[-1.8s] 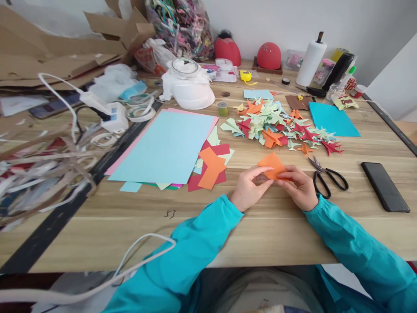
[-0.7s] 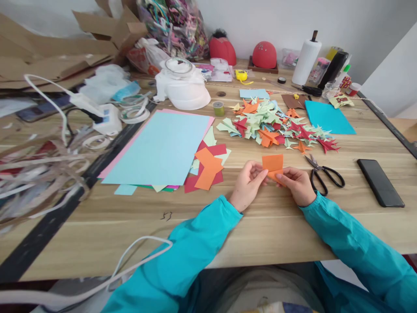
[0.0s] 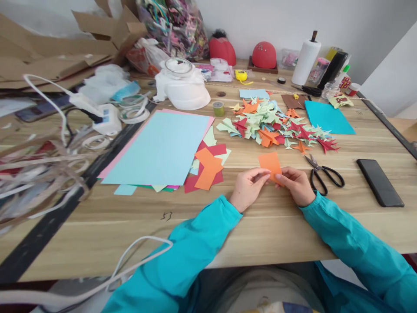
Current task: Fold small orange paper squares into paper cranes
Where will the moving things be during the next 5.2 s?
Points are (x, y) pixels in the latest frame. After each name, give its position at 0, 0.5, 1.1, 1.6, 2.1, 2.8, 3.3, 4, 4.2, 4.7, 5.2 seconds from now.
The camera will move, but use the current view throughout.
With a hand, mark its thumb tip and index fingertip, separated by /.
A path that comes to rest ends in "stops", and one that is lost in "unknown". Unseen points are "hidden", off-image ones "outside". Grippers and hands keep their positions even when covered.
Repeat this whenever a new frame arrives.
left hand: (271, 176)/(271, 174) (270, 172)/(271, 172) (269, 175)/(272, 170) (273, 179)/(265, 165) (270, 172)/(270, 177) (274, 178)/(274, 184) (275, 178)/(273, 190) (273, 177)/(271, 189) (272, 174)/(271, 186) (270, 171)/(268, 183) (267, 167)/(265, 180)
right hand: (276, 176)/(274, 176) (277, 176)/(276, 178) (277, 175)/(276, 177) (278, 175)/(277, 175) (278, 176)/(277, 174) (277, 178)/(276, 178) (276, 178)/(275, 179) (272, 180)/(274, 188) (273, 179)/(274, 186) (273, 178)/(283, 190) (280, 170)/(282, 189)

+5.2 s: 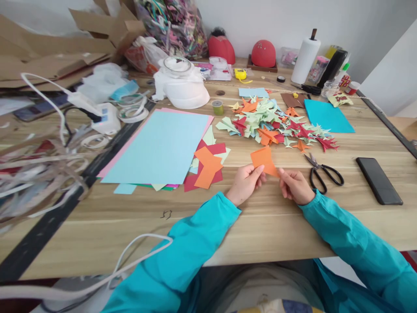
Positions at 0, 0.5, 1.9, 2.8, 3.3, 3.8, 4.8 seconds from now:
small orange paper square: (263, 161) (268, 164) (264, 173) (264, 167) (266, 176) (268, 170) (268, 174)
left hand: (267, 166)/(265, 179) (271, 172)/(270, 182) (278, 184)/(271, 186) (274, 175)/(264, 188) (276, 187)/(274, 193) (269, 184)/(268, 191) (276, 185)/(271, 191)
right hand: (279, 169)/(282, 187) (275, 176)/(276, 189) (272, 185)/(286, 201) (278, 176)/(285, 194) (274, 186)/(274, 192) (275, 184)/(275, 187) (274, 192)/(274, 194)

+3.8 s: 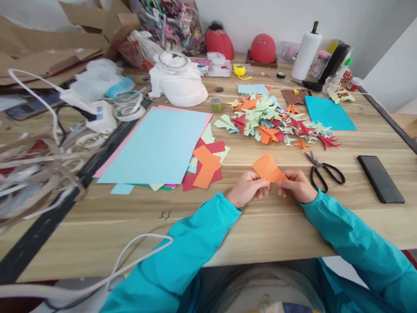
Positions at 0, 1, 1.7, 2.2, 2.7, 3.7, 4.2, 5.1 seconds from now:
small orange paper square: (268, 169) (268, 173) (268, 173) (258, 164) (276, 170) (273, 170) (272, 165) (272, 166)
left hand: (269, 183)/(268, 190) (276, 185)/(271, 190) (276, 188)/(270, 193) (264, 177)/(257, 186) (271, 171)/(270, 178) (267, 170)/(266, 158) (271, 173)/(268, 166) (275, 178)/(274, 183)
right hand: (275, 183)/(275, 186) (274, 192)/(274, 194) (277, 193)/(280, 201) (282, 179)/(286, 190) (271, 188)/(272, 194) (278, 180)/(273, 173) (278, 176)/(276, 176) (276, 176)/(277, 174)

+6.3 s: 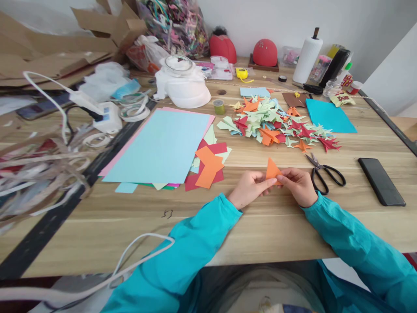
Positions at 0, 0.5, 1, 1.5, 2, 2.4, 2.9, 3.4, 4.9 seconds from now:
small orange paper square: (272, 170) (271, 171) (271, 170) (262, 163) (268, 168) (267, 169) (269, 173) (269, 174) (277, 175)
left hand: (278, 180)/(276, 186) (276, 180)/(271, 192) (275, 178)/(270, 189) (267, 168)/(263, 178) (273, 174)/(268, 184) (272, 174)/(267, 183) (278, 185)/(273, 191) (278, 184)/(272, 191) (282, 184)/(270, 193)
right hand: (277, 178)/(277, 178) (275, 179)/(274, 184) (274, 180)/(273, 188) (279, 174)/(285, 185) (278, 176)/(279, 187) (281, 172)/(280, 188) (275, 181)/(276, 191) (274, 181)/(280, 193) (275, 186)/(278, 192)

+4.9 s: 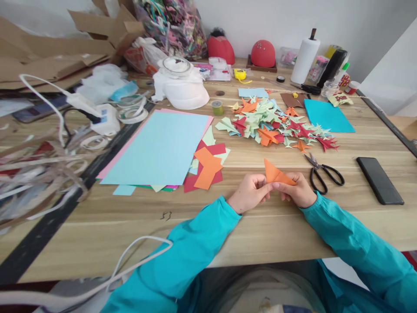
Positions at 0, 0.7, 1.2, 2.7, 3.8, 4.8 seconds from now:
small orange paper square: (276, 175) (271, 170) (273, 171) (277, 175) (274, 180) (269, 183)
left hand: (281, 184)/(269, 193) (276, 177)/(271, 187) (277, 180)/(271, 190) (273, 176)/(266, 184) (281, 187)/(272, 187) (276, 179)/(271, 185)
right hand: (273, 186)/(277, 192) (286, 165)/(286, 183) (278, 175)/(280, 186) (271, 185)/(276, 194) (269, 193)/(264, 194) (278, 176)/(279, 185)

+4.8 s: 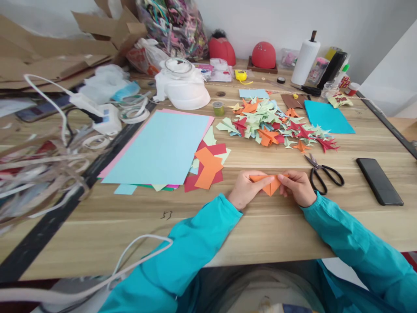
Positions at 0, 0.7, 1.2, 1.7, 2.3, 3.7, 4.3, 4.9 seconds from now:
small orange paper square: (269, 183) (275, 177) (275, 180) (274, 178) (274, 170) (278, 168) stops
left hand: (276, 179)/(271, 185) (280, 185)/(269, 179) (281, 191)/(270, 185) (281, 188)/(274, 181) (269, 169)/(259, 168) (283, 179)/(275, 168) stops
right hand: (278, 176)/(279, 185) (273, 185)/(271, 178) (274, 182)/(275, 182) (278, 174)/(277, 176) (278, 171)/(277, 174) (282, 168)/(276, 177) (278, 171)/(275, 170) (279, 171)/(276, 168)

